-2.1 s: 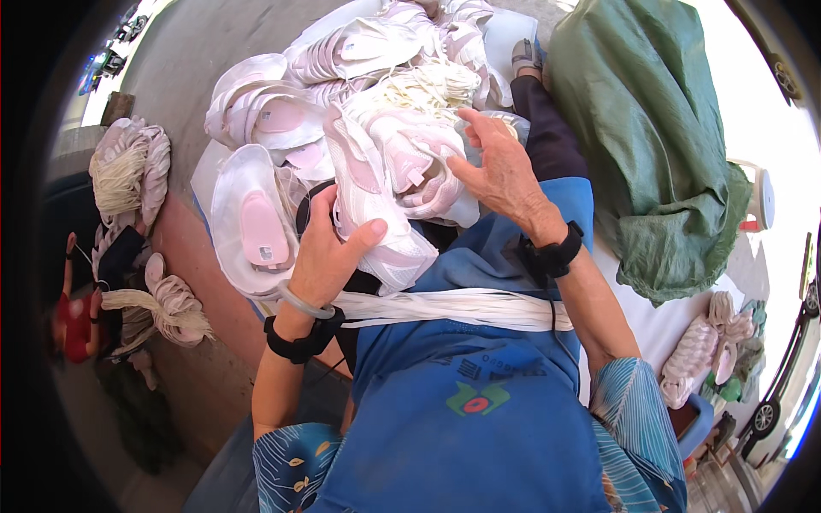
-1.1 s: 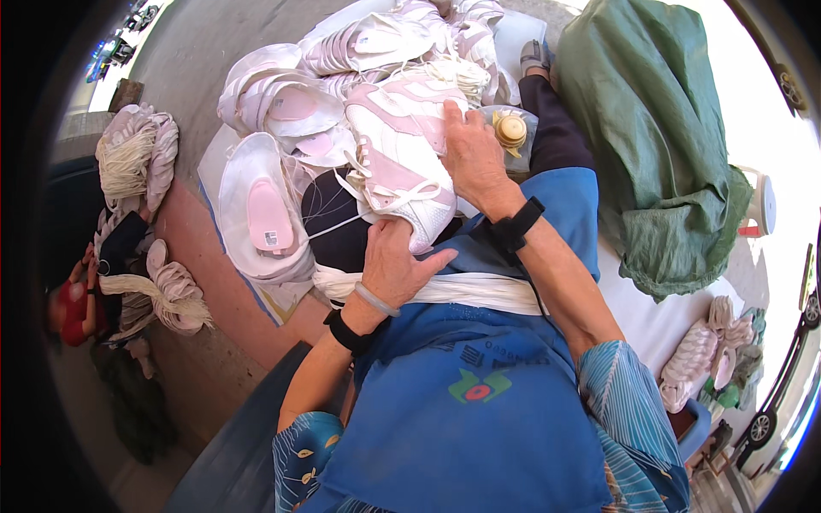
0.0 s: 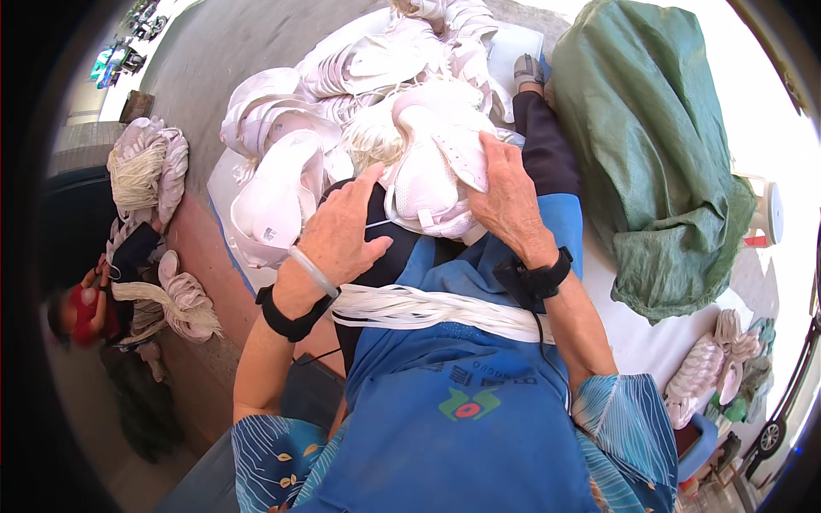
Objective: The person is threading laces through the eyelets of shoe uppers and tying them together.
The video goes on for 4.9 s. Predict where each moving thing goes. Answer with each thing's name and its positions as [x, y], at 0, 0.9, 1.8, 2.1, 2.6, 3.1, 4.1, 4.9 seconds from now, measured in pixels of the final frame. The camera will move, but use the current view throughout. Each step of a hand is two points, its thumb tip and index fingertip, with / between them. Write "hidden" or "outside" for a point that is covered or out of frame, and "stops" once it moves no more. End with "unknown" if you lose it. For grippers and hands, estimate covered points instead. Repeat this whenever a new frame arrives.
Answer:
stack of pink and white shoe uppers: [436, 160] [399, 166] [390, 190] [437, 175] [408, 163] [401, 187] [418, 183] [449, 193]
left hand: [381, 237]/[381, 165] [375, 213]/[366, 157] [358, 243]/[350, 195] [404, 218]/[407, 165] [384, 216]/[380, 163] [371, 250]/[353, 204] [384, 267]/[388, 247] [404, 268]/[419, 252]
right hand: [468, 182]/[486, 134] [456, 219]/[460, 208] [412, 217]/[408, 212] [443, 219]/[437, 210] [434, 189]/[436, 171] [413, 201]/[408, 176] [434, 187]/[423, 174] [487, 155]/[460, 146]

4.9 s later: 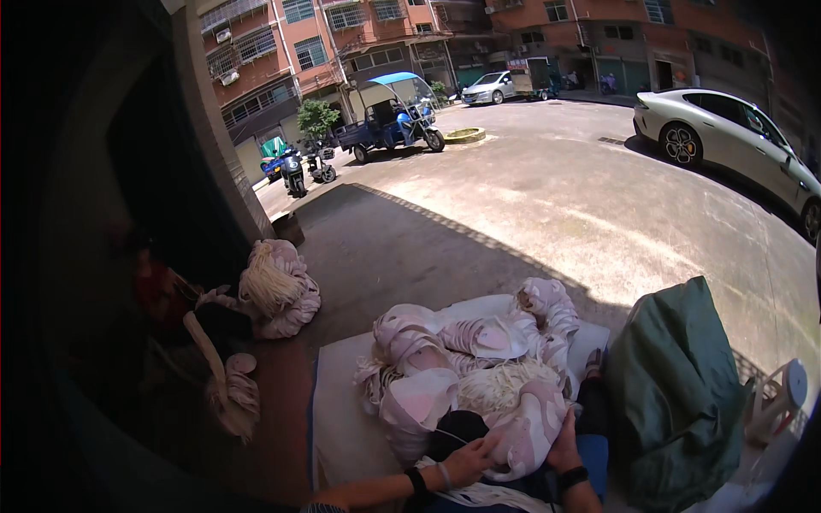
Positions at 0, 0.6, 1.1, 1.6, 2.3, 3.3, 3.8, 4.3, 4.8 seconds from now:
stack of pink and white shoe uppers: [529, 430] [523, 432] [524, 427] [526, 427] [518, 419] [500, 420] [498, 420] [514, 419] [510, 429]
left hand: [481, 470]/[496, 461] [479, 471]/[486, 463] [481, 471]/[497, 463] [495, 474]/[500, 458] [505, 473]/[501, 456] [472, 443]/[475, 435] [473, 451]/[473, 441] [496, 464]/[500, 438] [488, 472]/[492, 457]
right hand: [557, 409]/[542, 404] [533, 425]/[526, 419] [530, 423]/[525, 416] [538, 419]/[529, 416] [532, 408]/[520, 405] [541, 401]/[518, 400] [507, 423]/[493, 421] [510, 444]/[498, 437] [539, 412]/[522, 412]

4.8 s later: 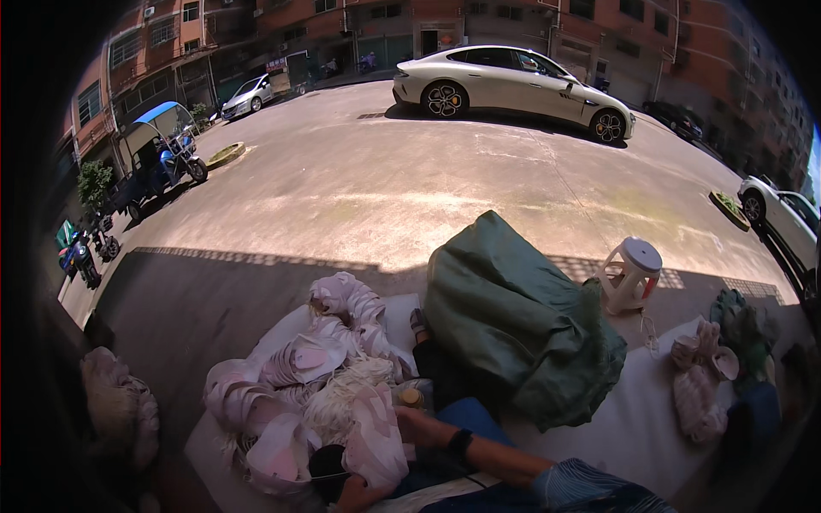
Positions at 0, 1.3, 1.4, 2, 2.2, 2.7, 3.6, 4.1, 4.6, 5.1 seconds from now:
stack of pink and white shoe uppers: [376, 439] [313, 453] [315, 448] [308, 454] [297, 467] [320, 452] [346, 423] [384, 429] [410, 427] [415, 432]
stack of pink and white shoe uppers: hidden [375, 443] [379, 443] [378, 441] [362, 441] [351, 423] [355, 415] stops
left hand: [390, 487]/[382, 471] [326, 484]/[318, 471] [318, 478]/[314, 466] [315, 487]/[306, 471] [318, 510]/[305, 491] [362, 486]/[352, 475] [373, 465]/[368, 458] [406, 478]/[394, 458] [430, 476]/[420, 453] [437, 477]/[435, 452]
right hand: [390, 409]/[375, 416] [402, 476]/[392, 461] [404, 470]/[397, 455] [398, 459]/[397, 455] [379, 458]/[375, 453] [370, 436]/[352, 419] [414, 412]/[416, 394] [426, 442]/[415, 427] [425, 423]/[415, 415] [450, 420]/[447, 403]

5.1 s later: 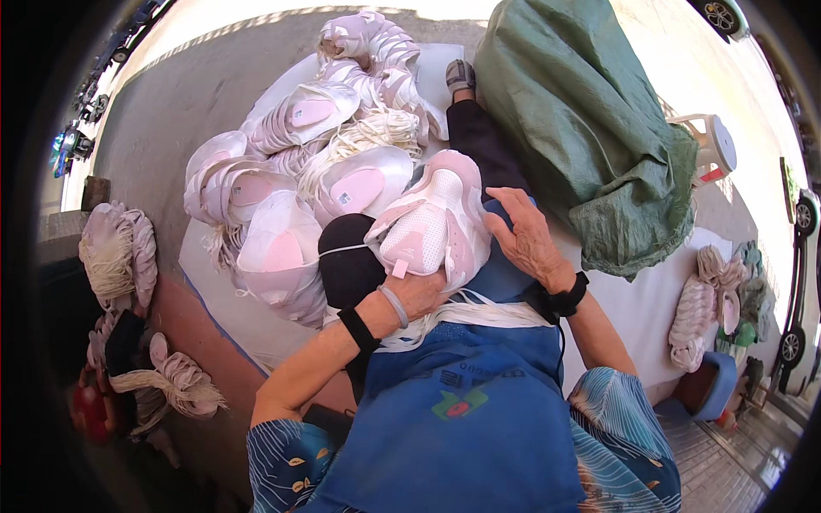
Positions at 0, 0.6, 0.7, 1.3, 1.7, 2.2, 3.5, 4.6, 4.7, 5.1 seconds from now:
stack of pink and white shoe uppers: [434, 221] [430, 191] [419, 192] [424, 201] [422, 210] [429, 206] [426, 206] [419, 199] [435, 200] [429, 192]
left hand: [449, 290]/[454, 255] [449, 273]/[453, 251] [457, 273]/[460, 250] [386, 237]/[373, 224] [385, 255]/[374, 253] [413, 250]/[395, 244] [387, 235]/[382, 218] [403, 231]/[393, 222] [420, 231]/[406, 216] [422, 217]/[407, 196]
right hand: [490, 220]/[491, 193] [427, 256]/[429, 212] [424, 255]/[423, 215] [435, 250]/[425, 217] [444, 265]/[433, 240] [454, 255]/[436, 229] [466, 223]/[456, 193] [448, 253]/[421, 223] [465, 247]/[435, 224] [465, 227]/[436, 209]

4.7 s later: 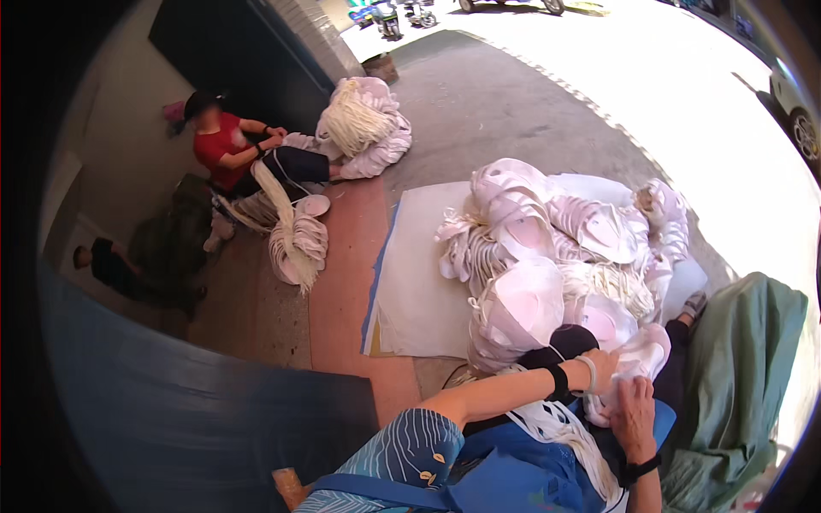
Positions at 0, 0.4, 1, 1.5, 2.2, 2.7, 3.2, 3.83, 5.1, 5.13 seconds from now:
left hand: [605, 377]/[605, 360] [609, 369]/[612, 348] [611, 376]/[614, 361] [600, 369]/[601, 360] [600, 373]/[598, 364] [598, 390]/[620, 365] [595, 392]/[620, 370] [598, 395]/[631, 377] [523, 428]/[562, 399] [513, 428]/[556, 392]
right hand: [616, 411]/[621, 382] [627, 399]/[627, 373] [630, 410]/[635, 379] [607, 403]/[610, 372] [627, 398]/[639, 384] [634, 395]/[649, 380] [637, 404]/[649, 387] [631, 397]/[647, 377] [581, 463]/[594, 452] [579, 466]/[594, 452]

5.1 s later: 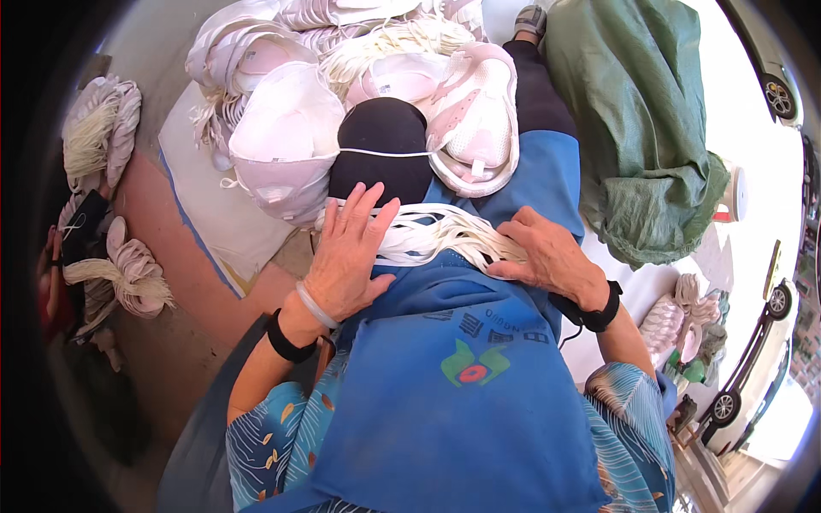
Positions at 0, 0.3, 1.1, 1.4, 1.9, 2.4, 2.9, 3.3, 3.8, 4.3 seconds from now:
bundle of white shoelaces: [436, 232] [413, 234] [408, 235] [445, 265] [353, 241] [441, 269] [464, 263] [463, 268] [476, 262] [491, 261]
single white shoelace: hidden hidden hidden hidden hidden [493, 229] [512, 238] [554, 229] [530, 189] [701, 248]
left hand: [384, 272]/[397, 202] [335, 261]/[325, 203] [322, 246]/[326, 235] [355, 311]/[358, 287] [247, 256]/[231, 234] [333, 303]/[329, 298] [384, 257]/[387, 227] [431, 294]/[447, 265] [435, 290]/[454, 260] [436, 286]/[452, 259]
right hand: [499, 268]/[507, 241] [513, 262]/[510, 242] [542, 245]/[538, 245] [598, 259]/[593, 249] [568, 295]/[571, 277] [580, 261]/[578, 255] [558, 227]/[555, 218] [477, 237]/[485, 230] [581, 175]/[577, 172] [811, 257]/[812, 249]

